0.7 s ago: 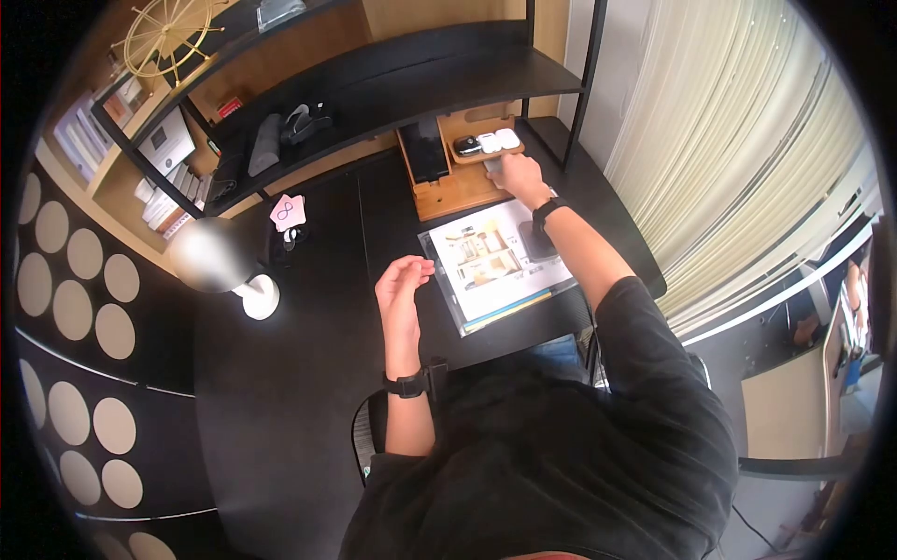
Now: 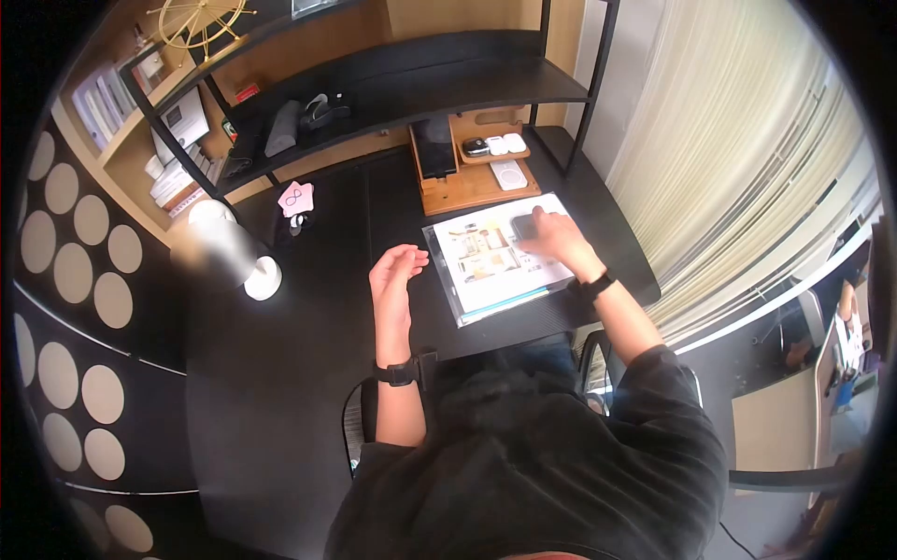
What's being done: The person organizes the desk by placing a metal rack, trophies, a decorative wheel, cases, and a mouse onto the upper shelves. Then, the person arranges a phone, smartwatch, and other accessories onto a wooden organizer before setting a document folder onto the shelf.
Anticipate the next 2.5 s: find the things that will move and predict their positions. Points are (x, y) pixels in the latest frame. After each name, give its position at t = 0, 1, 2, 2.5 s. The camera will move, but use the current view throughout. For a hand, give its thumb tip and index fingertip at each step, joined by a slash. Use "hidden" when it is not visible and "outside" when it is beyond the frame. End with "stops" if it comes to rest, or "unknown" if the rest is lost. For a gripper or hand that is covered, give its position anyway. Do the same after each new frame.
flat dark gray case: (527, 230) (478, 176) (478, 173) hidden
clear document folder with printed pages: (498, 258) (498, 258) (511, 239) (480, 129)
left hand: (409, 252)/(417, 248) (395, 251)/(403, 247) (454, 271)/(445, 234) (407, 166)/(399, 132)
right hand: (523, 243)/(539, 222) (490, 198)/(504, 185) (596, 241)/(592, 230) (592, 187)/(564, 173)

